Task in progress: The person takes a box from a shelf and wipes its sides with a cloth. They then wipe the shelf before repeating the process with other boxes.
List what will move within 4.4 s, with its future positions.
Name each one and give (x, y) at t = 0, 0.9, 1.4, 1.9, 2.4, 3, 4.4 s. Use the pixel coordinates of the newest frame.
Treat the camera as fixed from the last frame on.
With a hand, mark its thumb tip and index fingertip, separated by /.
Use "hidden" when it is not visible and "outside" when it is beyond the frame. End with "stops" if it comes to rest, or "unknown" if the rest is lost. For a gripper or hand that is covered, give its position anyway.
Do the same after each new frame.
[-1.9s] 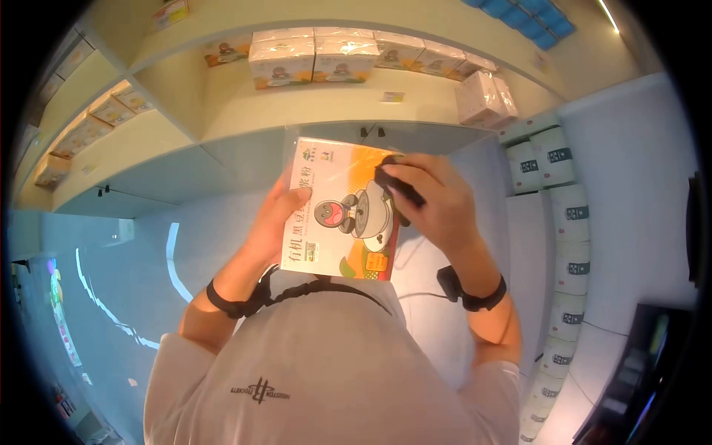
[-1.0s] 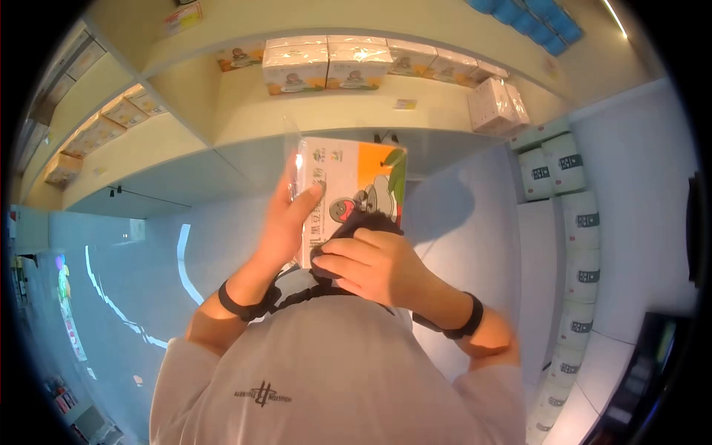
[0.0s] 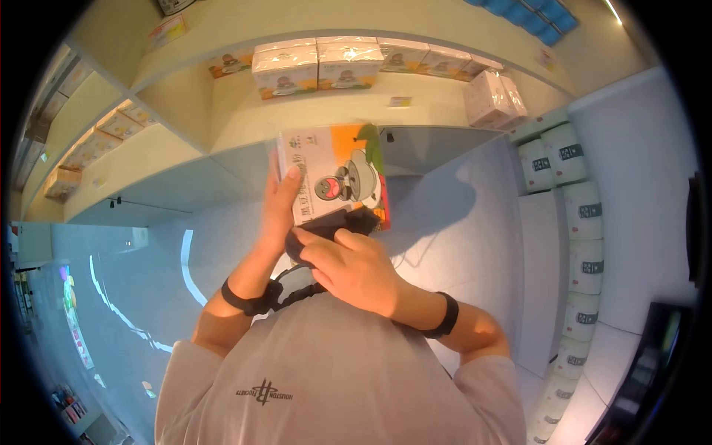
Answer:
white and orange soy milk powder box: (333, 180) (358, 163) (345, 160) (373, 164) (391, 193) (412, 216) (333, 185)
dark cleaning cloth: (332, 228) (366, 207) (398, 158) (398, 196) (495, 234) (449, 225) (357, 183)
left hand: (294, 165)/(291, 142) (307, 147)/(339, 147) (309, 145)/(344, 145) (335, 150)/(372, 152) (367, 214)/(352, 165) (384, 247)/(384, 200) (313, 219)/(299, 168)
right hand: (320, 265)/(309, 253) (352, 221)/(347, 217) (376, 188)/(380, 176) (392, 221)/(394, 212) (508, 229)/(524, 210) (440, 233)/(446, 215) (352, 188)/(355, 169)

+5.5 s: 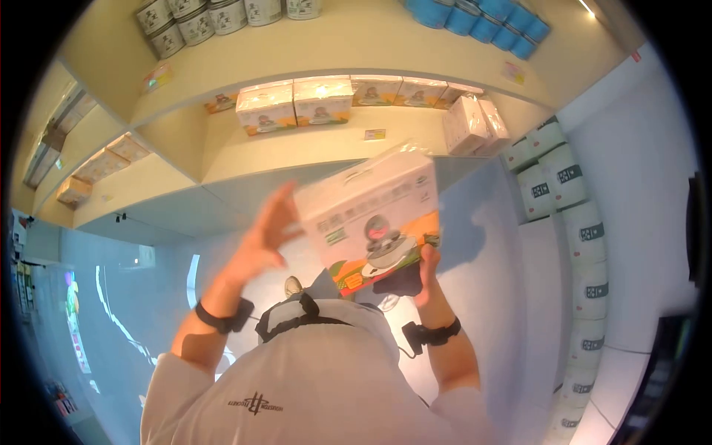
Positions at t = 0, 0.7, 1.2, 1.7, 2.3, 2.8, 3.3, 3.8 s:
white and orange soy milk powder box: (373, 220) (354, 246) (342, 249) (318, 242) (269, 230) (227, 214) (265, 209) (314, 206)
dark cleaning cloth: (400, 280) (442, 259) (400, 277) (431, 258) (253, 245) (291, 208) (317, 266) (364, 260)
left hand: (286, 261)/(291, 182) (314, 303)/(307, 225) (337, 297)/(283, 222) (311, 264)/(279, 226) (248, 242)/(241, 213) (225, 234)/(218, 208) (257, 241)/(266, 247) (260, 267)/(185, 202)
right hand: (419, 242)/(389, 228) (435, 272)/(442, 202) (389, 278)/(383, 228) (456, 271)/(439, 215) (257, 248)/(242, 234) (293, 201)/(291, 183) (335, 206)/(302, 216) (363, 213)/(335, 206)

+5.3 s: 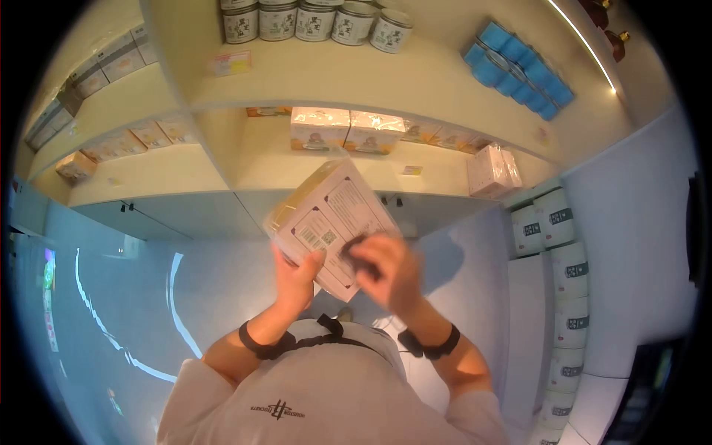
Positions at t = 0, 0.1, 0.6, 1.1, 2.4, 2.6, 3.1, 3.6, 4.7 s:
white and orange soy milk powder box: (334, 228) (330, 222) (321, 220) (286, 219) (320, 262) (323, 257) (364, 253) (461, 251) (470, 167)
dark cleaning cloth: (359, 257) (338, 271) (271, 243) (404, 224) (392, 236) (399, 239) (425, 269) hidden (495, 265)
left hand: (319, 248)/(298, 220) (315, 247)/(293, 218) (310, 259)/(294, 218) (239, 218)/(270, 199) (300, 220)/(334, 224) (301, 226)/(327, 232) (366, 220)/(394, 238) (486, 219)/(479, 229) (481, 167)/(476, 143)
right hand: (363, 262)/(359, 243) (340, 279)/(333, 263) (282, 250)/(266, 236) (415, 218)/(424, 193) (389, 228)/(398, 208) (398, 238)/(406, 223) (414, 267)/(429, 212) (495, 256)/(487, 219) (496, 251)/(493, 244)

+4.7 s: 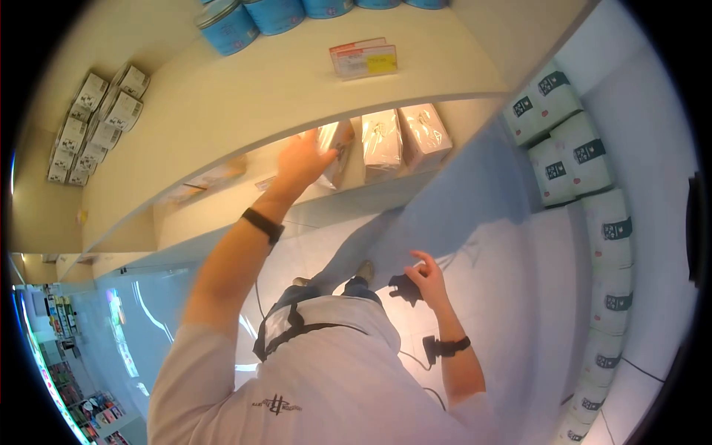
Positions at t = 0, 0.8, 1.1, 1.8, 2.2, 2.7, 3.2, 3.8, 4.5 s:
white and orange soy milk powder box: (332, 151) (303, 167) stops
dark cleaning cloth: (405, 289) (367, 285) (288, 299) (213, 285) (193, 242) (201, 231) (187, 233) (194, 229) (195, 227)
left hand: (336, 150)/(318, 116) (277, 225)/(268, 198) (208, 293)/(205, 271) (147, 221)/(145, 210) (140, 203)/(135, 195) (133, 213)/(127, 204) (129, 212)/(124, 203) (116, 213)/(111, 204) (121, 220)/(117, 210)
right hand: (403, 268)/(408, 253) (377, 274)/(367, 263) (289, 283)/(281, 279) (211, 270)/(209, 270) (191, 226)/(190, 234) (199, 201)/(198, 206) (186, 205)/(185, 217) (193, 212)/(194, 215) (193, 213)/(192, 216)

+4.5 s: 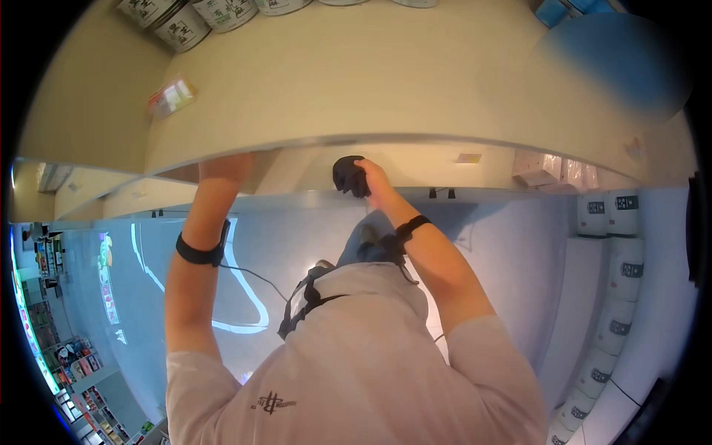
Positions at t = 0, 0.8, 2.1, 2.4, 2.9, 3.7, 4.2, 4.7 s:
dark cleaning cloth: (350, 176) (331, 369) (351, 396) (340, 365) (340, 374) (357, 370) (360, 397) (375, 362)
white and orange soy milk powder box: (250, 169) (255, 332) (323, 345) (321, 340) (318, 342) (317, 355) (320, 348) (322, 344)
left hand: (246, 132)/(242, 112) (213, 321)/(239, 311) (279, 327)/(309, 320) (281, 319)/(313, 314) (280, 323)/(311, 314) (272, 333)/(304, 321) (275, 324)/(306, 313) (279, 326)/(310, 319)
right hand: (356, 157)/(348, 160) (329, 371)/(333, 343) (340, 396)/(340, 397) (329, 364)/(331, 362) (330, 368)/(331, 368) (345, 367)/(350, 366) (350, 397)/(351, 393) (358, 362)/(366, 361)

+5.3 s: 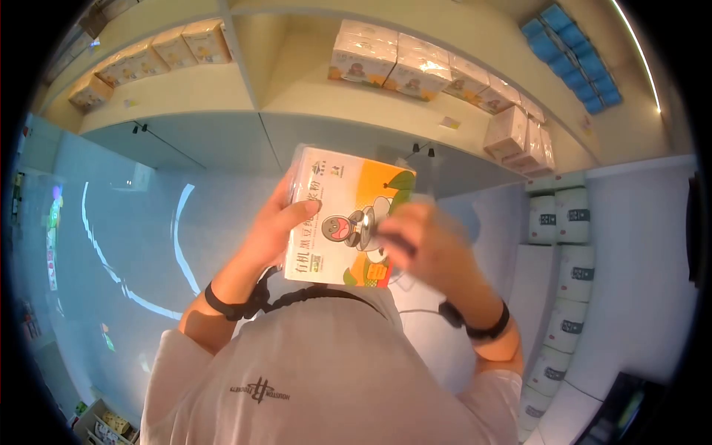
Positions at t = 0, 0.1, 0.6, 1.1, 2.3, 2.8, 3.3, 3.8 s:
dark cleaning cloth: (394, 241) (404, 200) (374, 250) (372, 182) (427, 167) (399, 189) (404, 173) (470, 207)
white and orange soy milk powder box: (347, 218) (341, 210) (338, 199) (354, 201) (332, 193) (354, 191) (357, 202) (357, 210)
left hand: (312, 198)/(320, 167) (309, 192)/(315, 160) (306, 184)/(307, 147) (327, 175)/(331, 150) (309, 211)/(296, 161) (333, 226)/(321, 175) (343, 238)/(332, 184) (319, 257)/(319, 190)
right hand: (385, 239)/(388, 227) (396, 199)/(405, 188) (372, 251)/(369, 240) (367, 184)/(369, 170) (404, 162)/(412, 149) (392, 178)/(401, 167) (393, 167)/(399, 153) (484, 167)/(456, 185)

